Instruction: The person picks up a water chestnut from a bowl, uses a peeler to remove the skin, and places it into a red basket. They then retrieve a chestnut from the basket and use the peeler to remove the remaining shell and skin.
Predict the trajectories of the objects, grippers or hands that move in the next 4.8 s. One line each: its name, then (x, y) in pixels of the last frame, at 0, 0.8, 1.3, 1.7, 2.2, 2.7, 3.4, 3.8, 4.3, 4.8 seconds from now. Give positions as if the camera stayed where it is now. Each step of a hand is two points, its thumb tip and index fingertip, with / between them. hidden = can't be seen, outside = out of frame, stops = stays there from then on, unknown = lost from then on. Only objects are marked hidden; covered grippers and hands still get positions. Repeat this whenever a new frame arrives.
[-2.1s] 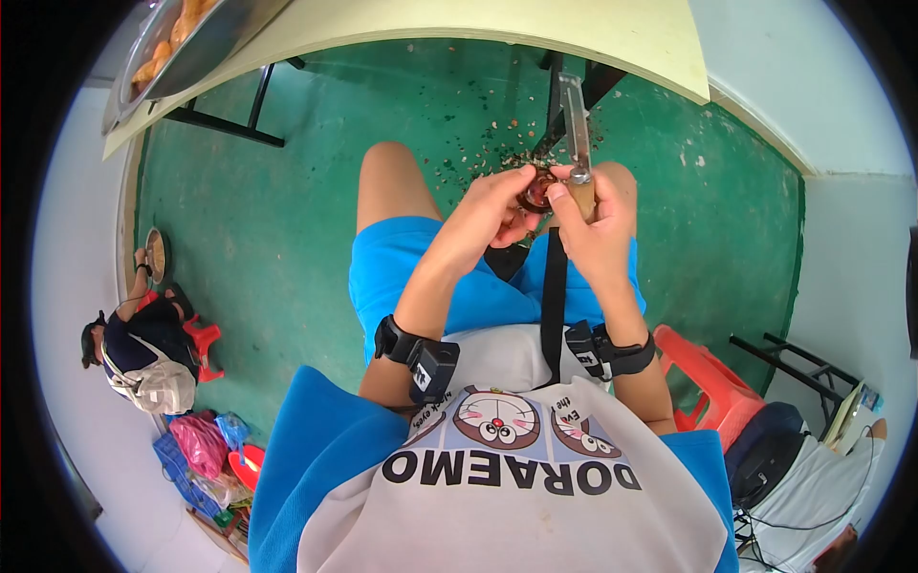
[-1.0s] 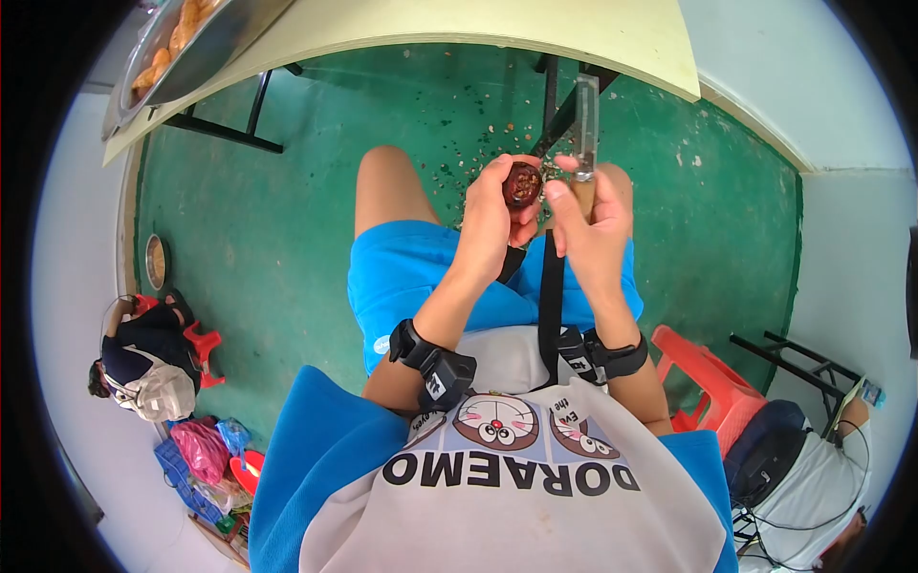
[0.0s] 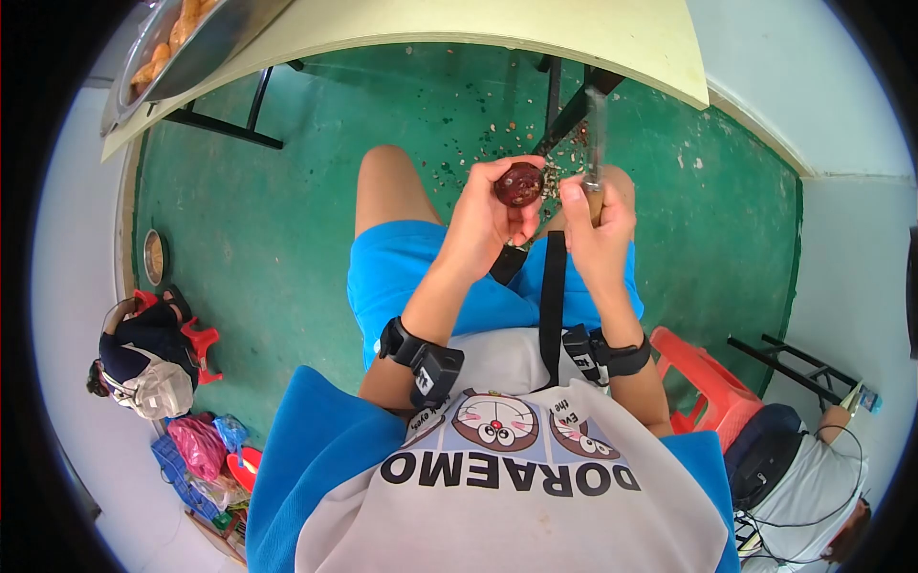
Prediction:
water chestnut: (519, 185) (501, 189) (509, 182) (510, 177) (507, 182) (501, 184) (520, 197) (511, 171) (502, 173) (524, 198)
metal peeler with wooden handle: (595, 160) (533, 201) (539, 189) (587, 170) (531, 195) (523, 194) (585, 163) (559, 187) (528, 205) (582, 167)
left hand: (499, 154)/(542, 171) (482, 159)/(524, 179) (496, 157)/(521, 180) (494, 151)/(530, 168) (480, 154)/(528, 178) (468, 155)/(500, 158) (494, 175)/(511, 185) (486, 148)/(530, 160) (474, 150)/(510, 163) (500, 169)/(515, 179)
right hand: (564, 188)/(564, 189) (541, 231)/(561, 206) (543, 222)/(559, 210) (585, 204)/(591, 200) (537, 229)/(555, 208) (526, 230)/(548, 214) (586, 188)/(576, 212) (563, 219)/(573, 214) (536, 237)/(558, 211) (587, 191)/(585, 201)

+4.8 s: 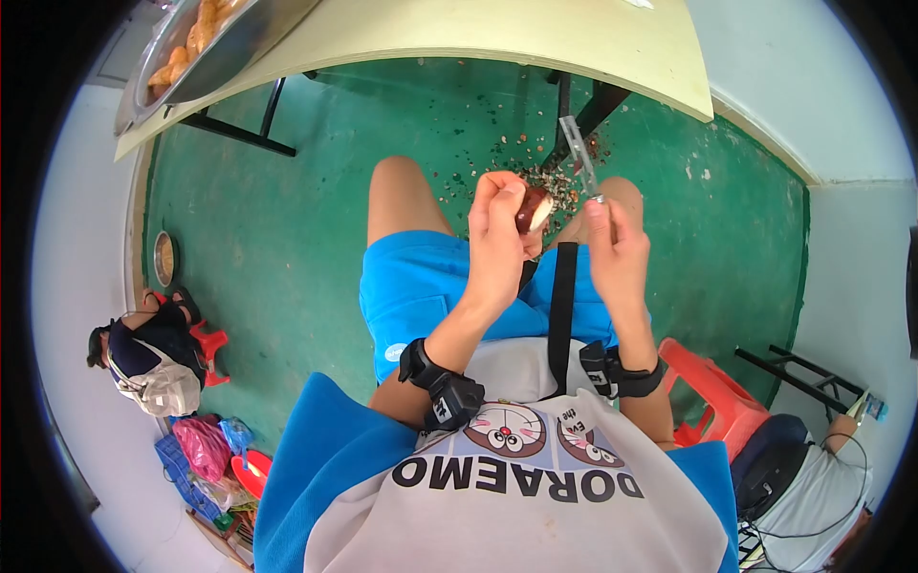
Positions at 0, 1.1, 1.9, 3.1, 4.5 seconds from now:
water chestnut: (532, 209) (515, 204) (521, 183) (517, 187) (516, 204)
metal peeler with wooden handle: (588, 179) (544, 209) (582, 173) (552, 200) (547, 197)
left hand: (509, 181)/(524, 190) (491, 164)/(485, 175) (495, 151)/(525, 158) (498, 160)/(515, 176) (494, 174)/(508, 180)
right hand: (593, 202)/(591, 212) (549, 240)/(564, 218) (583, 199)/(578, 217) (558, 232)/(569, 217) (552, 230)/(565, 217)

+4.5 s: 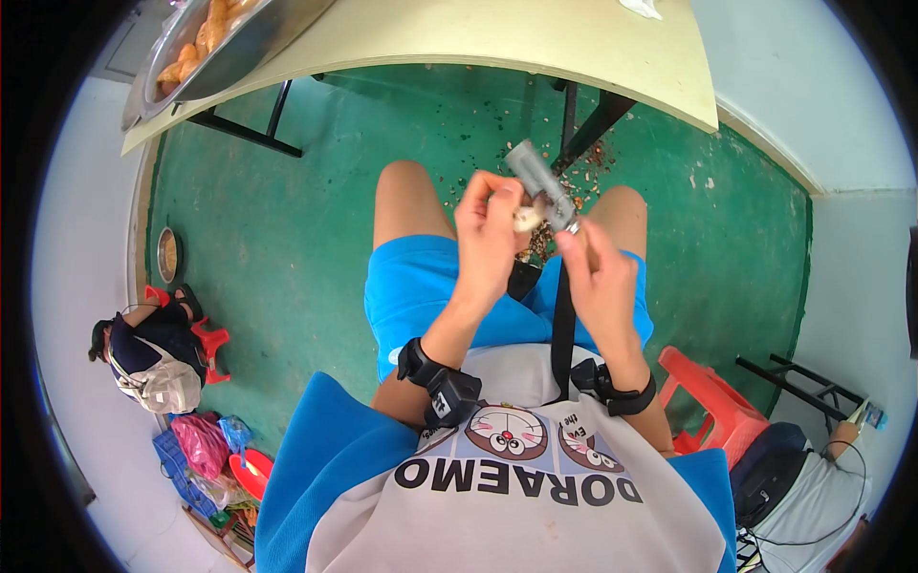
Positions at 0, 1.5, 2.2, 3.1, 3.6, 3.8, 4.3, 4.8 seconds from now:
water chestnut: (526, 213) (511, 198) (516, 203) (513, 184) (519, 183) (514, 189) (510, 193) (510, 199)
metal peeler with wooden handle: (556, 206) (582, 205) (548, 217) (573, 205) (539, 229) (536, 232) (535, 227) (539, 223)
left hand: (506, 184)/(519, 189) (489, 170)/(517, 191) (493, 176)/(502, 188) (478, 159)/(534, 188) (484, 166)/(526, 192) (490, 163)/(532, 180) (476, 166)/(518, 191) (481, 175)/(501, 183)
right hand: (561, 239)/(573, 226) (584, 231)/(595, 222) (554, 248)/(567, 233) (578, 232)/(582, 229) (543, 256)/(564, 233) (540, 261)/(561, 237) (541, 255)/(559, 231) (545, 252)/(561, 234)

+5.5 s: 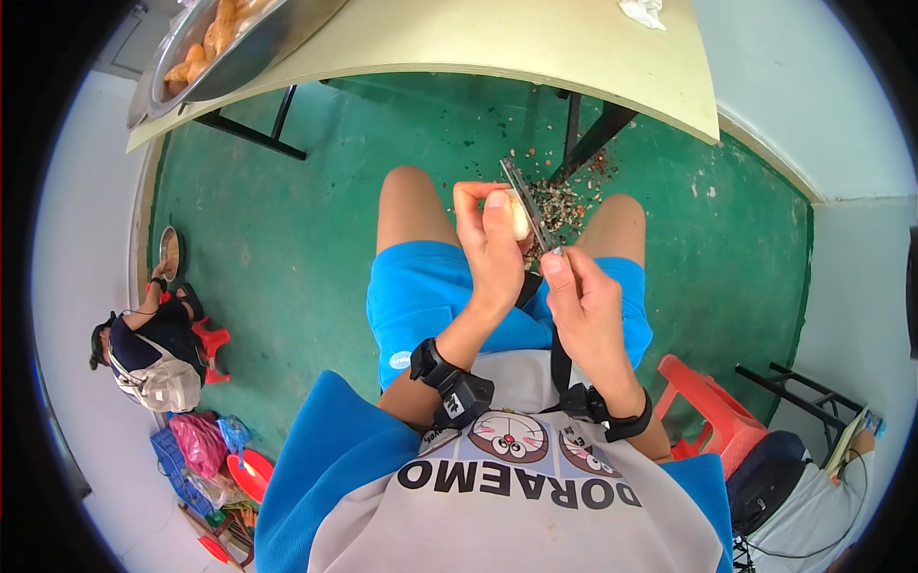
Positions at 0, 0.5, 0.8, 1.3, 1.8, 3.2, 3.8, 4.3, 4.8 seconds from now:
water chestnut: (515, 215) (507, 210) (510, 204) (511, 204) (533, 224) (595, 239) (582, 232) stops
metal peeler with wooden handle: (542, 232) (586, 211) (555, 234) (540, 242) (588, 198) (626, 202) (605, 205) (607, 202) (596, 206)
left hand: (484, 188)/(499, 193) (473, 182)/(506, 186) (475, 175)/(524, 193) (474, 174)/(530, 197) (483, 185)/(548, 210) (548, 193)/(545, 207) (554, 193)/(561, 211) (540, 192)/(538, 199) (555, 182)/(576, 222)
right hand: (547, 259)/(551, 276) (591, 236)/(581, 257) (558, 264)/(573, 251) (547, 272)/(563, 255) (552, 245)/(574, 226) (587, 265)/(590, 216) (569, 257)/(592, 208) stops

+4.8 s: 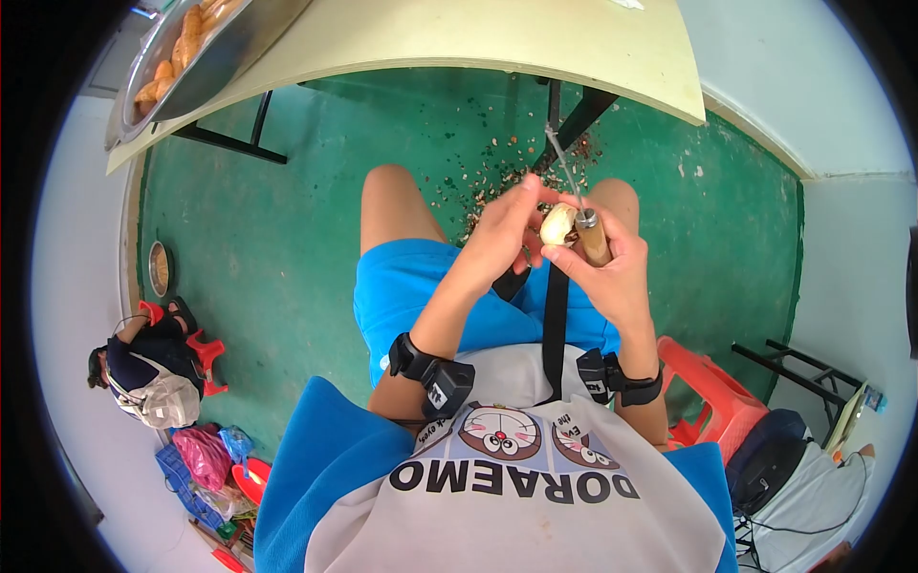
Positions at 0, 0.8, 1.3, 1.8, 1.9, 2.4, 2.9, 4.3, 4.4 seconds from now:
water chestnut: (558, 223) (502, 196) (489, 197) (487, 199) (487, 201) (492, 207) (496, 193) (503, 198) (503, 202)
metal peeler with wooden handle: (577, 195) (535, 237) (529, 237) (524, 240) (525, 238) (528, 225) (589, 198) (536, 235) (533, 235)
left hand: (532, 173)/(558, 213) (468, 164)/(519, 185) (439, 168)/(499, 175) (440, 167)/(492, 173) (443, 173)/(488, 174) (453, 180)/(486, 184) (458, 162)/(510, 173) (478, 180)/(492, 193) (471, 176)/(482, 189)
right hand: (549, 248)/(571, 199) (547, 263)/(559, 243) (539, 265)/(557, 241) (530, 268)/(551, 246) (528, 270)/(549, 248) (534, 258)/(551, 243) (597, 232)/(592, 233) (539, 264)/(562, 239) (536, 265)/(559, 240)

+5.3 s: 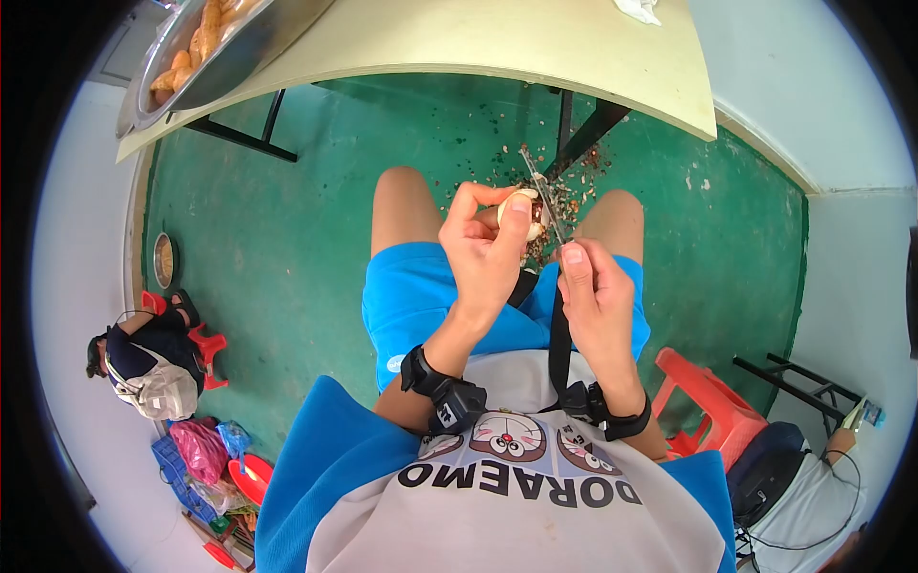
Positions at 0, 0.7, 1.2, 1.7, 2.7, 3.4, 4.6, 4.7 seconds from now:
water chestnut: (524, 213) (516, 193) (512, 196) (530, 206) (519, 208) stops
metal peeler with wooden handle: (555, 225) (555, 222) (552, 219) (600, 191) (549, 225) stops
left hand: (521, 196)/(514, 206) (494, 177)/(507, 184) (498, 183)/(496, 187) (510, 204)/(520, 186) (492, 188)/(516, 190) (498, 192)/(516, 194) (495, 185)/(520, 186) (492, 186)/(513, 185)
right hand: (567, 248)/(559, 252) (565, 256)/(577, 242) (558, 253)/(572, 243) (609, 216)/(590, 229) (557, 258)/(575, 237) stops

